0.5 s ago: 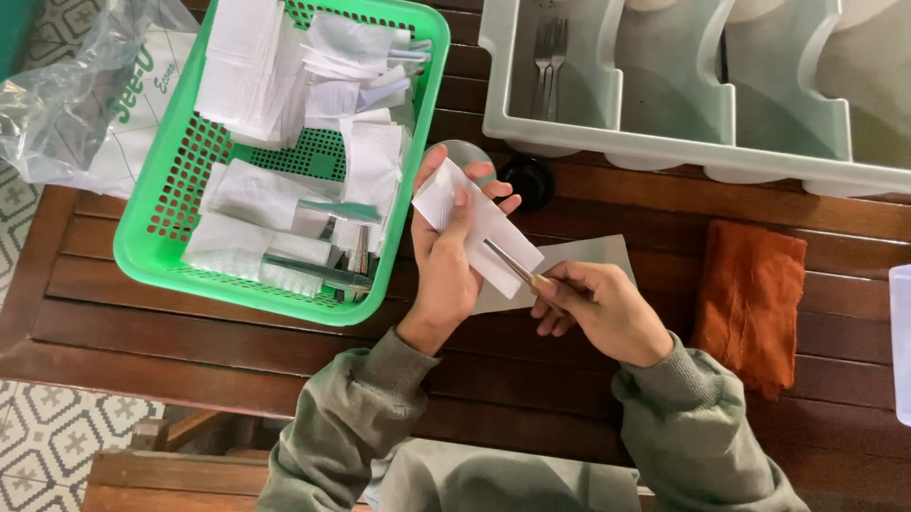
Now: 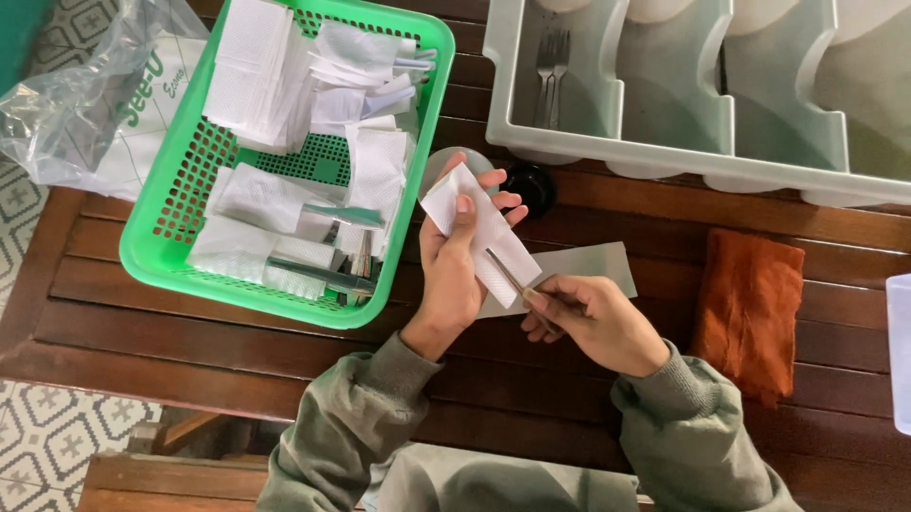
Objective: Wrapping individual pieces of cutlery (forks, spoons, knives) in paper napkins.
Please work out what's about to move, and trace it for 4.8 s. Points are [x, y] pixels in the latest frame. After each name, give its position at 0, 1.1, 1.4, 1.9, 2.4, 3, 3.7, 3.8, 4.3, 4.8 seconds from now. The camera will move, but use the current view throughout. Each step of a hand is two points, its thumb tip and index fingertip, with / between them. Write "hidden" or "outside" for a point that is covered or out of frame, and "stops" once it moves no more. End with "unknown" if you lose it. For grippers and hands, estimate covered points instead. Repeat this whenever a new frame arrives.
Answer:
napkin-wrapped metal utensil: [485, 243] [514, 255] [517, 258] [480, 279] [340, 242] [332, 211] [259, 240] [263, 239] [276, 238] [292, 243]
left hand: [463, 197]/[461, 158] [488, 208]/[496, 162] [482, 219]/[507, 169] [415, 264]/[433, 233] [152, 234]/[166, 217] [176, 200]/[195, 189] [197, 213]/[189, 193] [209, 223]/[200, 203] [219, 243]/[210, 211] [238, 171]/[223, 153]
right hand: [532, 300]/[525, 312] [521, 295]/[526, 283] [528, 307]/[525, 292] [512, 322]/[515, 268] [401, 281]/[393, 228] [357, 254]/[351, 216] [289, 265]/[268, 243] [291, 267]/[270, 249] [314, 279]/[296, 263] [283, 123]/[274, 119]

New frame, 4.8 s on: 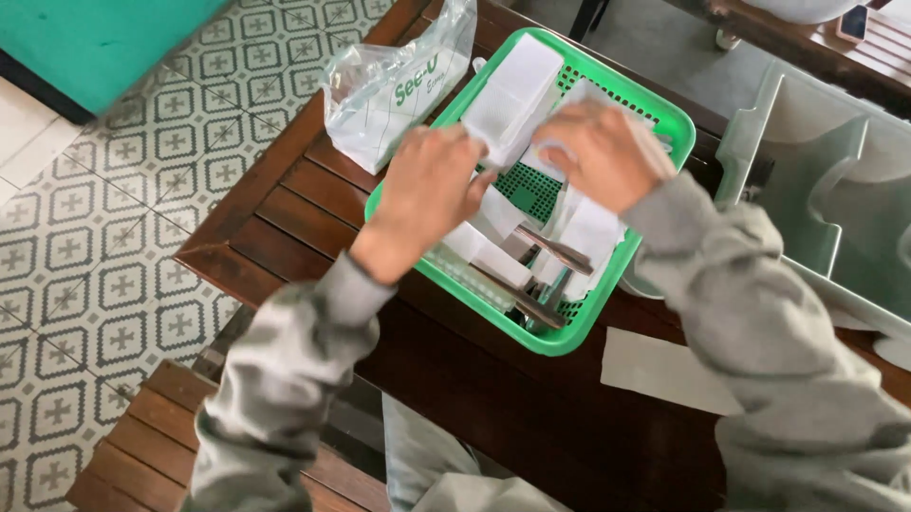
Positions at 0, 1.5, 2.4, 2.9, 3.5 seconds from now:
white folded paper napkin: [512, 88] [512, 88] [512, 88] [519, 80] [525, 56]
left hand: [487, 182]/[481, 162] [474, 107]/[489, 98] [498, 113]/[497, 104] [485, 110]/[495, 99] [513, 78]/[498, 86]
right hand: [544, 158]/[538, 151] [549, 71]/[529, 78] [539, 77]/[528, 75] [556, 72]/[533, 75] [561, 39]/[554, 42]

